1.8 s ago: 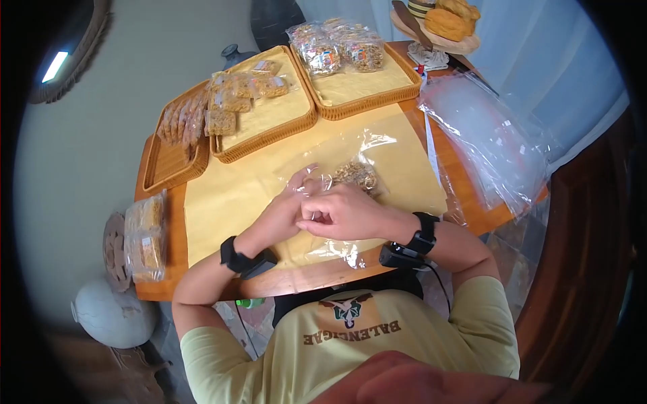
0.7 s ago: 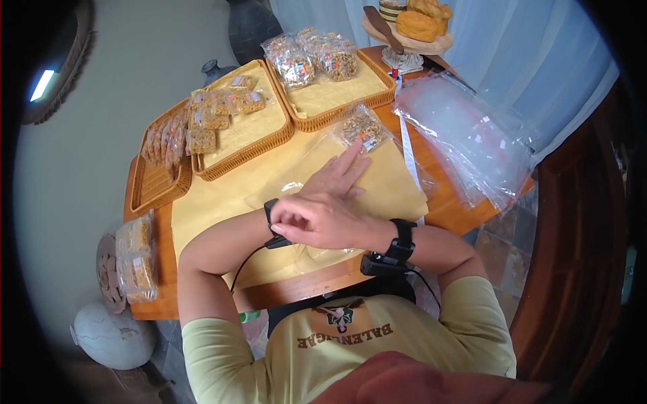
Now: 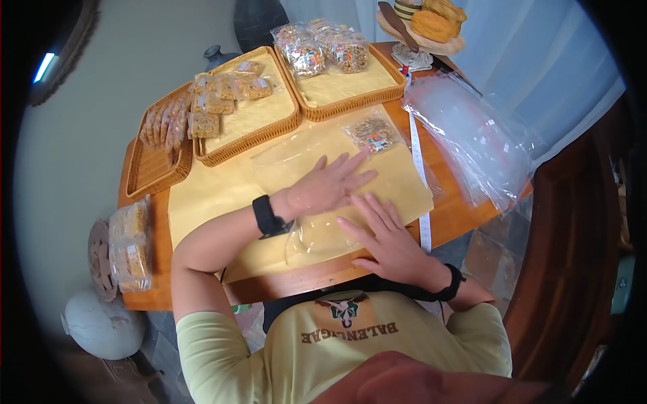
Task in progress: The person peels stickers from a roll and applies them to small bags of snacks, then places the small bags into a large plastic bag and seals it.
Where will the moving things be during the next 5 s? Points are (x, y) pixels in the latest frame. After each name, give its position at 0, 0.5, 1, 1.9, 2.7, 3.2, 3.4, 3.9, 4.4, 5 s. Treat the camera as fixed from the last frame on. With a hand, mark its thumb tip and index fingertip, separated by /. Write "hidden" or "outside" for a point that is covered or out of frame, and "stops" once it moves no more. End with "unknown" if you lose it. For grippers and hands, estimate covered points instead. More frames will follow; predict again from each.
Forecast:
large clear plastic bag: (339, 187) (331, 190) (339, 189) (364, 174) (351, 186) (336, 195) (334, 199) (352, 196) (356, 188) (350, 185)
round nut snack packet: hidden hidden hidden (354, 53) (335, 53) (247, 240) (285, 224) (392, 187) (407, 173) (406, 160)
left hand: (353, 204)/(373, 175) (358, 198)/(378, 175) (338, 178)/(362, 162) (348, 57)/(340, 35) (322, 55)/(309, 47) (224, 233)/(216, 235) (267, 210)/(260, 209) (368, 174)/(370, 168) (360, 194)/(376, 173) (365, 202)/(391, 179)
right hand: (359, 261)/(344, 218) (370, 232)/(350, 209) (365, 240)/(347, 218) (305, 266)/(304, 250) (305, 257)/(315, 246) (304, 249)/(317, 241) (303, 252)/(316, 243) (305, 257)/(319, 246) stops

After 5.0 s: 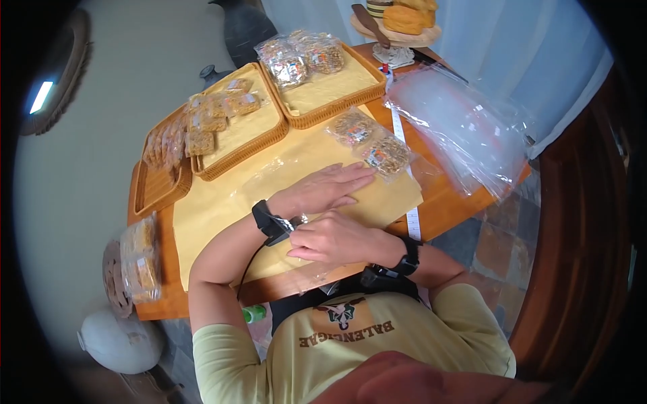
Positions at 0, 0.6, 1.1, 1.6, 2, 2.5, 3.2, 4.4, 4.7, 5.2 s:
large clear plastic bag: (329, 185) (319, 188) (313, 187) (310, 185) (308, 192) (324, 184) (321, 183) (324, 182) (321, 183) (317, 177)
yellow square pastry packet: (200, 142) (200, 142) (204, 143) (184, 154) (276, 223) (318, 157) (326, 150) (331, 140) stops
left hand: (351, 201)/(374, 176) (242, 218)/(253, 212) (200, 155)/(199, 132) (189, 170)/(180, 142) (281, 240)/(282, 205) (312, 178)/(312, 157) (319, 170)/(322, 146) (313, 186)/(309, 147) (292, 195)/(293, 161) (229, 108)/(220, 114)
right hand: (294, 255)/(307, 245) (275, 247)/(290, 238) (286, 248)/(299, 238) (283, 234)/(280, 233) (285, 234)/(279, 237) (280, 226)/(275, 229) (277, 229)/(267, 229) (288, 262)/(300, 253) (289, 263)/(301, 253) (286, 258)/(300, 249)

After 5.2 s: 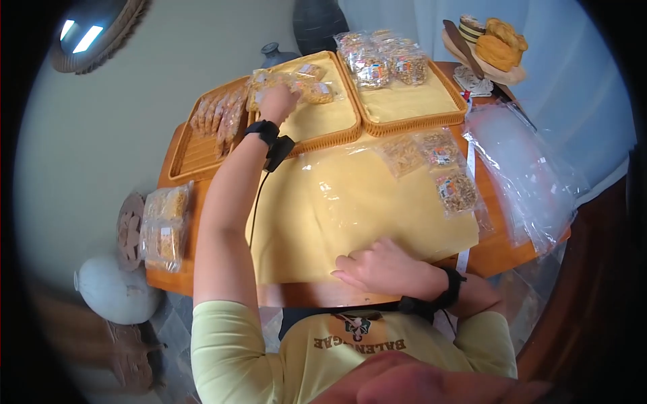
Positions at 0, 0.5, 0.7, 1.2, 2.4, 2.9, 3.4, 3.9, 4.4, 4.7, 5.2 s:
large clear plastic bag: (392, 197) (390, 192) (392, 202) (393, 211) (405, 205) (405, 203) (398, 207) (384, 210) (389, 209) (390, 216) (408, 216)
yellow square pastry packet: (317, 92) (316, 93) (297, 104) (333, 222) (419, 205) stops
brown twist snack packet: hidden hidden hidden hidden hidden hidden (225, 132) (227, 121) (202, 134) (298, 254) (408, 237)
left hand: (300, 93)/(288, 97) (305, 88)/(306, 95) (263, 103)/(269, 107) (302, 211)/(301, 215) (377, 241)/(372, 236) (377, 236)/(402, 229) (343, 241)/(366, 228) (225, 132)/(218, 117) (198, 145)/(191, 140) (283, 247)/(287, 238) (374, 226)/(387, 220)
right hand: (340, 273)/(355, 267) (357, 280)/(363, 275) (356, 282)/(364, 276) (359, 281)/(364, 278) (364, 285)/(367, 281) (367, 295)/(370, 290) (357, 302)/(369, 293) (345, 282)/(360, 280) (347, 284)/(361, 281) (349, 282)/(362, 279) (353, 286)/(363, 280)

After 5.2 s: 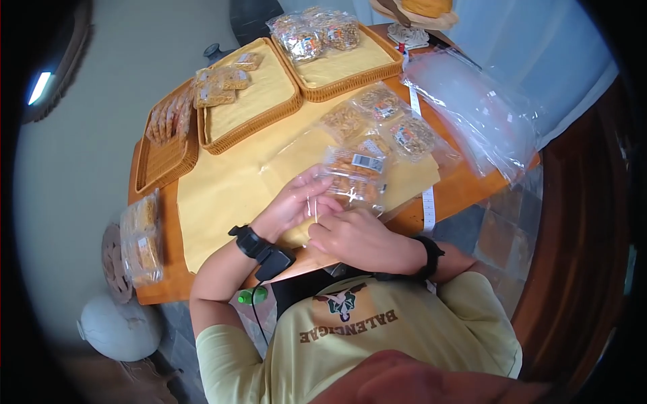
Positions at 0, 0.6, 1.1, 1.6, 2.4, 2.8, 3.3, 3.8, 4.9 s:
large clear plastic bag: (356, 162) (371, 158) (374, 160) (373, 160) (370, 169) (378, 170) (389, 172) (404, 172) (382, 155)
round nut snack packet: (380, 103) (380, 103) (380, 103) (380, 103) (380, 103) (380, 103) (380, 103) (411, 116) (370, 101)
round nut snack packet: (412, 137) (412, 137) (412, 137) (412, 137) (412, 137) (412, 137) (412, 137) (442, 151) (404, 123)
yellow square pastry packet: (344, 120) (344, 120) (344, 120) (344, 120) (344, 120) (344, 120) (344, 120) (376, 139) (337, 127)
brown twist snack packet: (356, 177) (390, 181) (400, 182) (401, 182) (408, 193) (421, 187) (439, 186) (457, 188) (434, 147)
left hand: (325, 179)/(338, 172) (336, 204)/(352, 184) (364, 182)/(404, 175) (377, 184)/(403, 167) (371, 194)/(412, 191) (371, 192)/(414, 176) (397, 191)/(429, 181) (418, 198)/(449, 190) (409, 181)/(428, 152)
right hand: (319, 243)/(327, 234) (335, 250)/(344, 245) (338, 256)/(342, 250) (335, 256)/(341, 249) (339, 264)/(346, 257) (346, 267)/(357, 261) (351, 274)/(359, 264) (355, 265)/(364, 258) (343, 254)/(355, 252)

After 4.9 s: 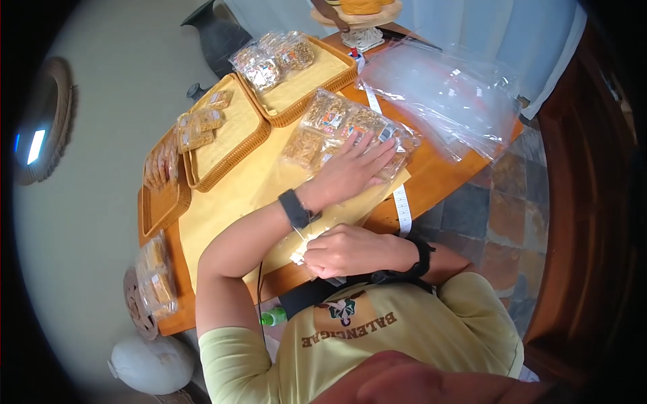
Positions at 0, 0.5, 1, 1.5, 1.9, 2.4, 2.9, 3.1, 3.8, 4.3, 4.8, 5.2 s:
large clear plastic bag: (334, 167) (301, 180) (286, 192) (290, 186) (297, 185) (318, 182) (316, 180) (318, 180) (318, 180) (321, 179) (325, 186) (306, 203)
round nut snack packet: (327, 113) (327, 113) (327, 113) (327, 113) (327, 113) (327, 113) (327, 113) (327, 113) (327, 113) (327, 113) (332, 115) (297, 138)
round nut snack packet: (364, 127) (361, 133) (361, 133) (361, 133) (361, 133) (361, 133) (361, 133) (361, 133) (361, 133) (361, 133) (364, 133) (332, 148)
yellow square pastry packet: (302, 146) (302, 146) (302, 146) (302, 146) (302, 146) (302, 146) (302, 146) (302, 146) (302, 146) (302, 146) (305, 144) (278, 175)
yellow square pastry packet: (334, 168) (334, 168) (334, 168) (334, 168) (334, 168) (334, 168) (334, 168) (334, 168) (334, 168) (334, 168) (335, 164) (316, 185)
brown twist snack packet: (395, 144) (389, 155) (389, 155) (389, 155) (389, 155) (389, 155) (389, 155) (389, 155) (389, 155) (389, 155) (391, 155) (365, 162)
brown twist snack packet: hidden (146, 184) (161, 167) (154, 204) (251, 233) (311, 204) (326, 200) (330, 200) (322, 199) (322, 199) (335, 201) (316, 218)
left hand: (378, 183)/(391, 151) (329, 192)/(347, 171) (177, 169)/(164, 159) (148, 212)/(152, 211) (255, 230)/(257, 232) (317, 227)/(322, 231) (308, 234)/(312, 221) (311, 226)/(312, 214) (296, 200)/(304, 169) (247, 216)/(253, 192) (246, 185)/(249, 180) (226, 224)/(228, 223)
right hand: (314, 265)/(324, 262) (306, 260)/(319, 260) (294, 258)/(303, 259) (294, 262)/(308, 260) (297, 263)/(307, 260) (305, 268)/(308, 263) (311, 273)/(316, 264) (309, 273)/(314, 265) (307, 273)/(311, 265) (320, 275)/(291, 239) (316, 265)/(296, 221) (343, 278)/(307, 251)

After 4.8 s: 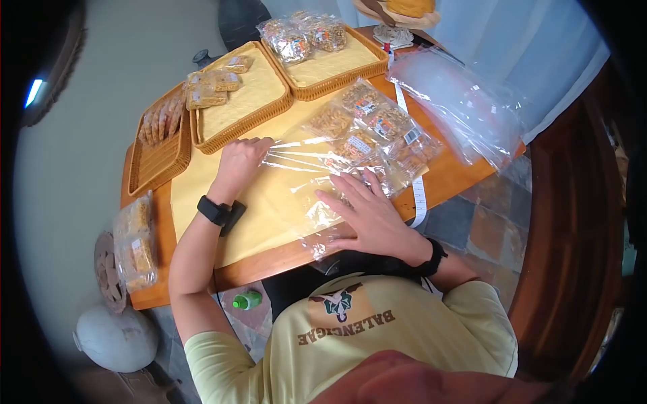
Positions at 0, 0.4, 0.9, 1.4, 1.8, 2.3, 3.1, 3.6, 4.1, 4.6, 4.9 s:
large clear plastic bag: (352, 164) (333, 177) (318, 190) (318, 191) (324, 188) (328, 189) (325, 189) (334, 186) (330, 174) (325, 174) (324, 173)
round nut snack packet: (361, 100) (326, 114) (295, 132) (292, 134) (295, 134) (298, 132) (291, 138) (293, 145) (285, 150) stops
round nut snack packet: (390, 122) (360, 130) (336, 135) (333, 139) (336, 138) (336, 133) (333, 136) (336, 140) (326, 140) stops
yellow square pastry packet: (331, 121) (300, 147) (280, 172) (277, 175) (283, 174) (287, 171) (285, 177) (295, 187) (289, 188) stops
yellow square pastry packet: (355, 147) (334, 164) (324, 182) (320, 183) (324, 176) (326, 171) (328, 182) (339, 186) (332, 181) stops
brown twist snack packet: (414, 147) (392, 149) (372, 146) (371, 148) (372, 147) (371, 140) (370, 141) (374, 139) (362, 135) stops
brown twist snack packet: (376, 176) (360, 188) (351, 195) (348, 205) (366, 197) (371, 194) (364, 194) (378, 190) (375, 184) stops
left hand: (262, 151)/(267, 146) (236, 188)/(238, 187) (243, 263)/(235, 207) (289, 253)/(307, 217) (344, 237)/(365, 223) (347, 222)/(367, 202) (266, 267)/(273, 224) (274, 242)/(278, 231) (269, 213)/(266, 232) (273, 234)/(302, 214) (273, 228)/(298, 205)
right hand: (333, 243)/(322, 193) (358, 260)/(329, 226) (362, 251)/(343, 232) (354, 265)/(339, 253) (364, 268)/(353, 261) (367, 266)/(359, 257) (373, 237)/(362, 224) (398, 215)/(392, 214) (388, 168)/(396, 182) (381, 170)/(371, 155) (407, 189)/(379, 171)

